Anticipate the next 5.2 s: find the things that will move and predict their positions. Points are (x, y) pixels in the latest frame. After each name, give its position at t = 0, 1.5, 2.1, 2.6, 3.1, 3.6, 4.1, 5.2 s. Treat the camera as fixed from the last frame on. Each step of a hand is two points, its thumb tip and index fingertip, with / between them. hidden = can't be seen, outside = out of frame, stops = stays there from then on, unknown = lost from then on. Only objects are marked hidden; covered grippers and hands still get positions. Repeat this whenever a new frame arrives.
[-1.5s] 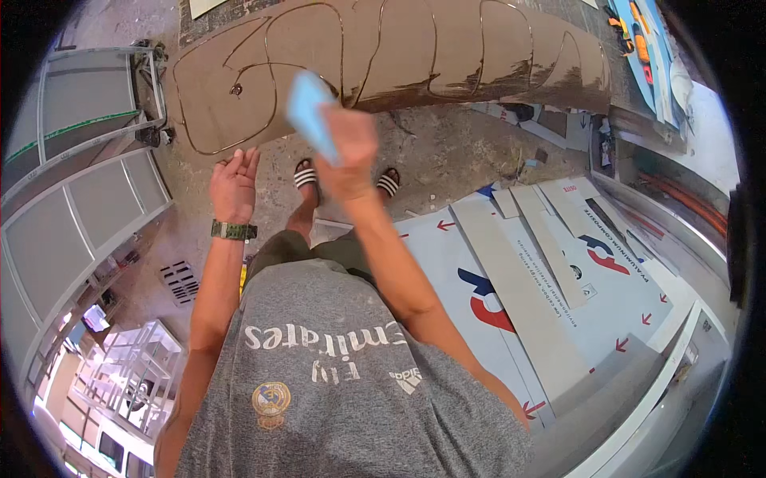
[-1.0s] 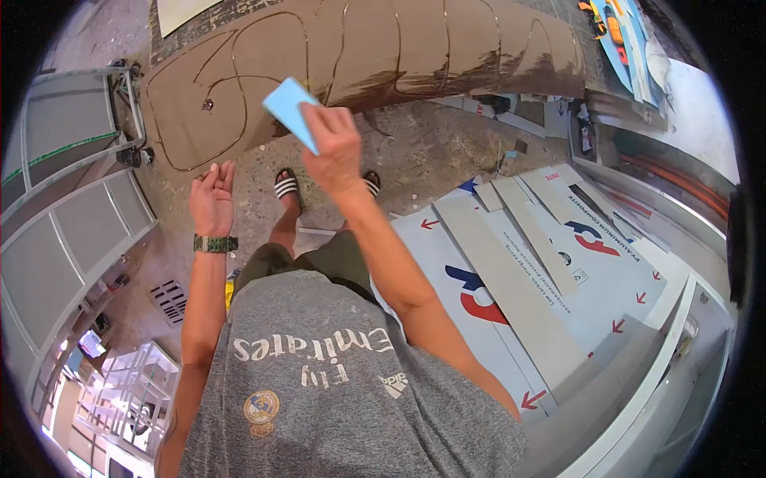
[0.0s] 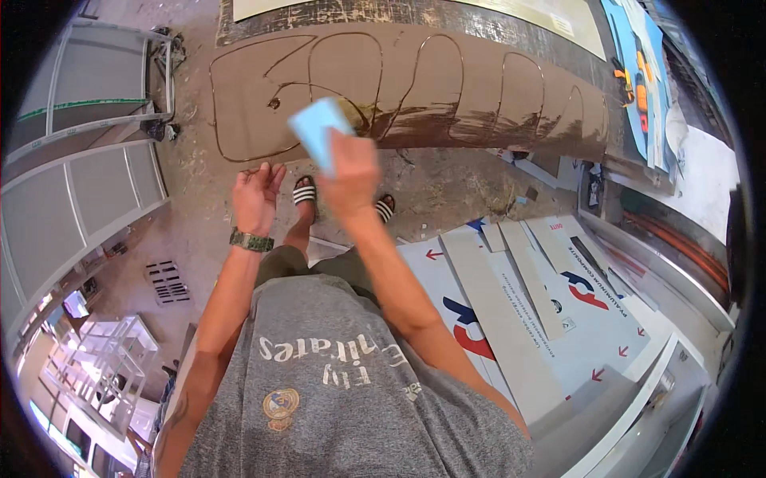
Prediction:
light blue spreader card with brown back: (321, 131) (395, 146) (411, 109) (343, 169) (362, 155) (503, 141) (546, 183) (502, 189)
left hand: (262, 169)/(259, 172) (275, 167)/(269, 173) (273, 167)/(269, 171) (271, 165)/(268, 168) (271, 164)/(266, 168) (274, 164)/(273, 166) (276, 164)/(274, 166) (265, 164)/(266, 166)
right hand: (333, 163)/(334, 129) (387, 168)/(393, 142) (423, 131)/(421, 105) (372, 178)/(350, 159) (376, 175)/(367, 152) (496, 154)/(507, 135) (534, 186)/(538, 196) (501, 198)/(506, 184)

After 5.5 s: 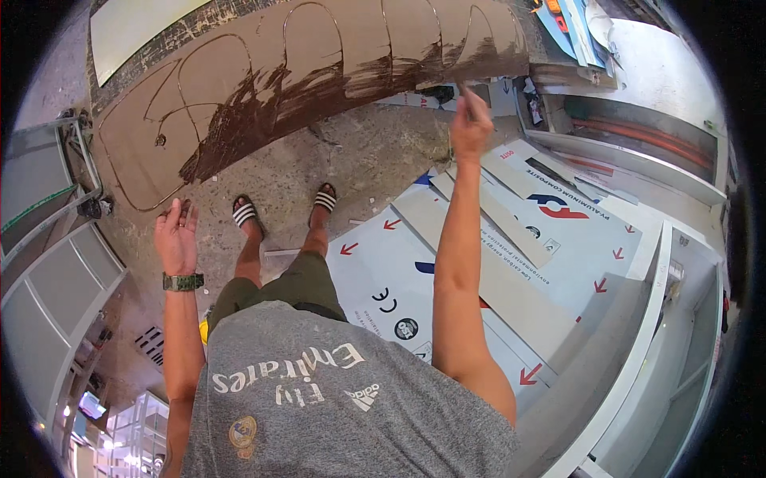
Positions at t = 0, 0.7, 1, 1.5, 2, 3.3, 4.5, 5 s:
light blue spreader card with brown back: (464, 100) (447, 123) (471, 81) (468, 73) (458, 76) (315, 90) (284, 134) (288, 142)
left hand: (173, 208)/(175, 209) (169, 211)/(170, 212) (172, 207)/(173, 207) (172, 207)/(173, 211) (172, 209)/(172, 212) (138, 231)/(139, 225) (55, 238)/(61, 239) (56, 207)/(61, 209)
right hand: (459, 105)/(466, 92) (441, 140)/(450, 122) (473, 94)/(474, 88) (470, 88)/(467, 71) (460, 91)/(460, 92) (318, 102)/(325, 96) (276, 146)/(292, 133) (278, 152)/(293, 145)

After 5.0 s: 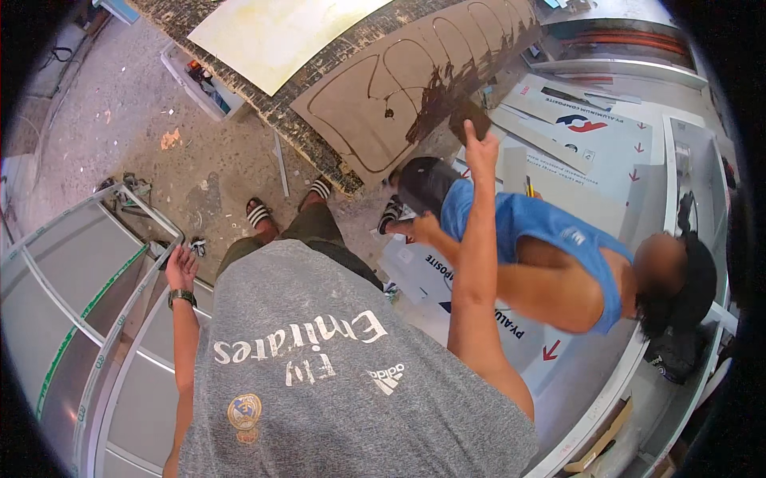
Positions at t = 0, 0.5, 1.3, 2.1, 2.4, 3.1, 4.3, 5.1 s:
light blue spreader card with brown back: (469, 121) (424, 131) (452, 107) (391, 163) (369, 188) (401, 197) (439, 130) (412, 138)
left hand: (175, 248)/(181, 249) (204, 267)/(209, 270) (249, 303)/(252, 303) (259, 312)/(261, 310) (264, 309)/(265, 308) (268, 309)/(270, 310) (266, 290)/(268, 289) (271, 301)/(273, 300)
right hand: (468, 127)/(469, 122) (428, 150)/(425, 134) (455, 133)/(453, 126) (403, 182)/(394, 161) (382, 207)/(367, 188) (410, 199)/(395, 193) (445, 148)/(440, 136) (407, 160)/(405, 156)

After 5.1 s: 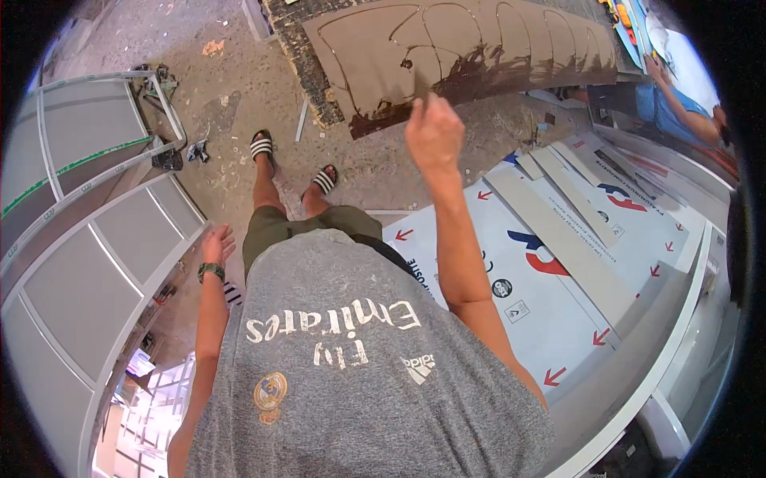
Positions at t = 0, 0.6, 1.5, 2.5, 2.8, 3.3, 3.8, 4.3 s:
light blue spreader card with brown back: (420, 91) (370, 93) (456, 48) (362, 92) (371, 95) (345, 102) (344, 106) (337, 110)
right hand: (405, 113)/(405, 108) (383, 115)/(381, 106) (457, 61)/(458, 62) (382, 88)/(368, 80) (379, 115)/(372, 107) (372, 119)/(367, 108) (371, 121)/(365, 105) (364, 124)/(360, 112)

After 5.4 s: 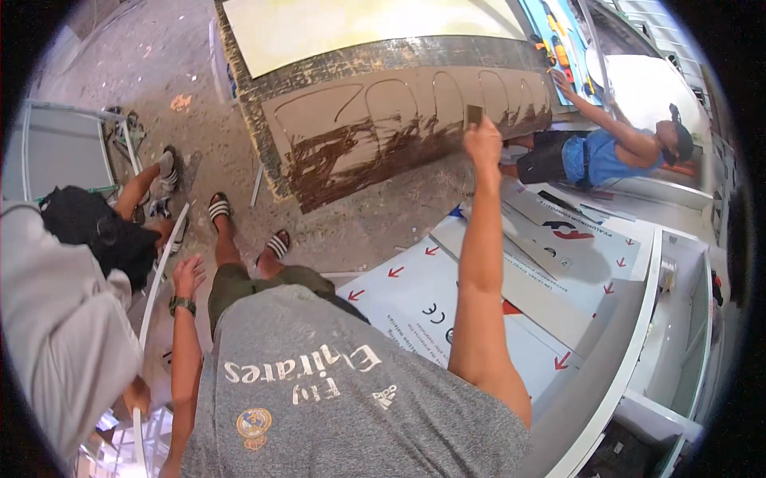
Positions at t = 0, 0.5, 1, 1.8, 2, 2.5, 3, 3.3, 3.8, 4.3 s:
light blue spreader card with brown back: (474, 117) (337, 123) (378, 98) (366, 82) (448, 89) (417, 87) (350, 97) (312, 89) (302, 106) (285, 116)
left hand: (193, 258)/(195, 258) (190, 262)/(192, 263) (187, 255)/(188, 256) (189, 245)/(190, 247) (194, 244)/(195, 246) (201, 239)/(203, 240) (197, 246)/(197, 248) (195, 248)/(196, 251) (197, 212)/(200, 212) (259, 107)/(236, 112)
right hand: (477, 130)/(476, 126) (351, 141)/(349, 134) (386, 120)/(383, 111) (372, 100)/(368, 90) (450, 101)/(451, 101) (421, 104)/(423, 96) (348, 117)/(349, 109) (309, 117)/(307, 99) (326, 117)/(303, 101) (303, 116)/(281, 109)

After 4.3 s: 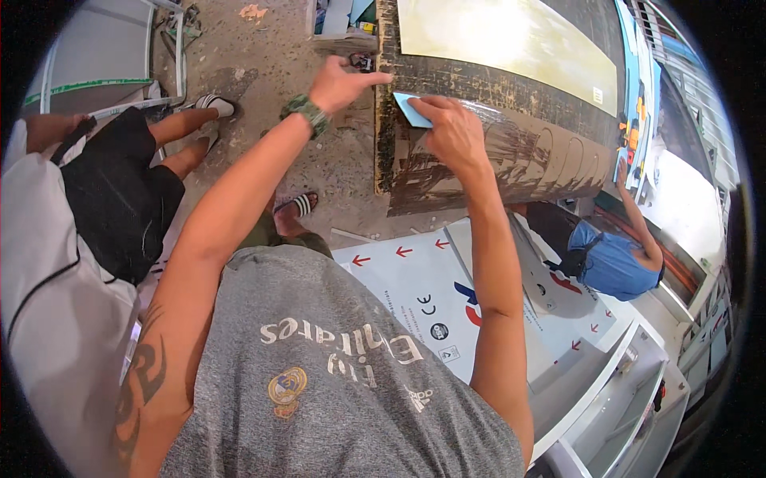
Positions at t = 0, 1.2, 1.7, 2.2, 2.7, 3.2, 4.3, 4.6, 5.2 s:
light blue spreader card with brown back: (414, 110) (411, 137) (408, 159) (411, 156) (456, 156) (459, 165) (470, 173) (470, 173) (539, 233)
left hand: (381, 79)/(343, 65) (392, 88)/(371, 72) (392, 94)/(369, 56) (393, 93)/(366, 58) (387, 92)/(364, 59) (394, 96)/(369, 66) (434, 152)/(448, 69) (418, 124)/(450, 48) (316, 172)/(313, 163)
right hand: (434, 121)/(414, 101) (438, 146)/(416, 130) (433, 168)/(412, 151) (426, 175)/(416, 149) (448, 175)/(452, 154) (449, 187)/(455, 165) (467, 191)/(470, 174) (465, 192)/(468, 174) (538, 238)/(540, 231)

